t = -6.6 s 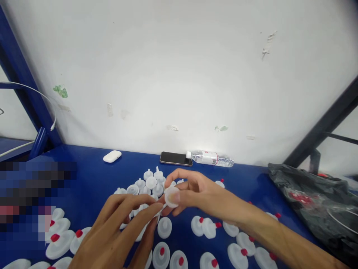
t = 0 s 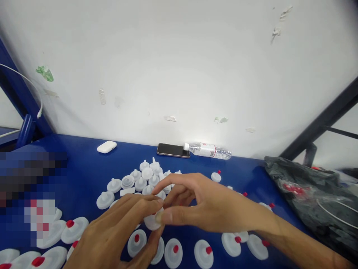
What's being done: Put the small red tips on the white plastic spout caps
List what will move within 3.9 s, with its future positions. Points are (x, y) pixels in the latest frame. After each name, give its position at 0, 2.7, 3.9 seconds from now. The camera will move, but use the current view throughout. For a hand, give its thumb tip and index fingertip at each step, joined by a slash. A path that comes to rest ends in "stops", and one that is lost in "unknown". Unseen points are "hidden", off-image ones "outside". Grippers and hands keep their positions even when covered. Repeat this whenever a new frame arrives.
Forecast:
left hand: (154, 224)/(163, 210) (154, 221)/(159, 191) (151, 217)/(155, 186)
right hand: (163, 231)/(153, 198) (193, 184)/(190, 189) (160, 208)/(155, 191)

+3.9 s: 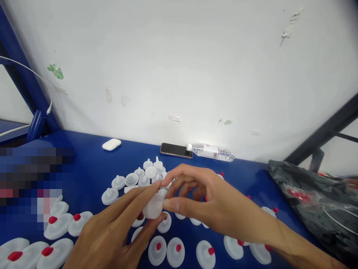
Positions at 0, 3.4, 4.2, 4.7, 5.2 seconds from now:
white plastic spout cap: (154, 205) (192, 172) stops
small red tip: hidden hidden (185, 186) (167, 199) (175, 183)
right hand: (166, 206)/(160, 189) (233, 193)/(233, 189) (183, 195)/(181, 187) (166, 212)/(166, 199) (156, 222)/(153, 224)

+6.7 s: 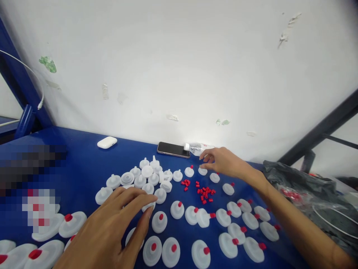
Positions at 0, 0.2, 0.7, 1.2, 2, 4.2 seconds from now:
white plastic spout cap: (177, 176) (177, 176) (163, 199) (158, 209) (155, 203) (191, 175)
left hand: (151, 213)/(158, 196) (148, 213)/(158, 200) (158, 221)/(156, 182) (155, 219)/(154, 195) (155, 217)/(161, 193) unknown
right hand: (201, 165)/(201, 162) (184, 167)/(181, 162) (176, 195)/(172, 193) unknown

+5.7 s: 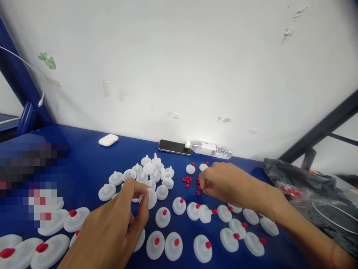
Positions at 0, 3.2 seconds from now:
left hand: (144, 196)/(145, 196) (155, 212)/(162, 181)
right hand: (210, 188)/(209, 197) (172, 185)/(174, 187)

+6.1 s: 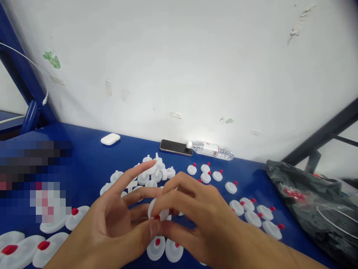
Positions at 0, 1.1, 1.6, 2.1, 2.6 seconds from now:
white plastic spout cap: (158, 210) (157, 222) (153, 231) (199, 152) (201, 164)
small red tip: (157, 218) hidden hidden (202, 147) hidden
right hand: (152, 234)/(153, 222) (159, 242)/(161, 244) (146, 260)/(155, 248) (200, 151)/(197, 151) (198, 157)/(197, 156)

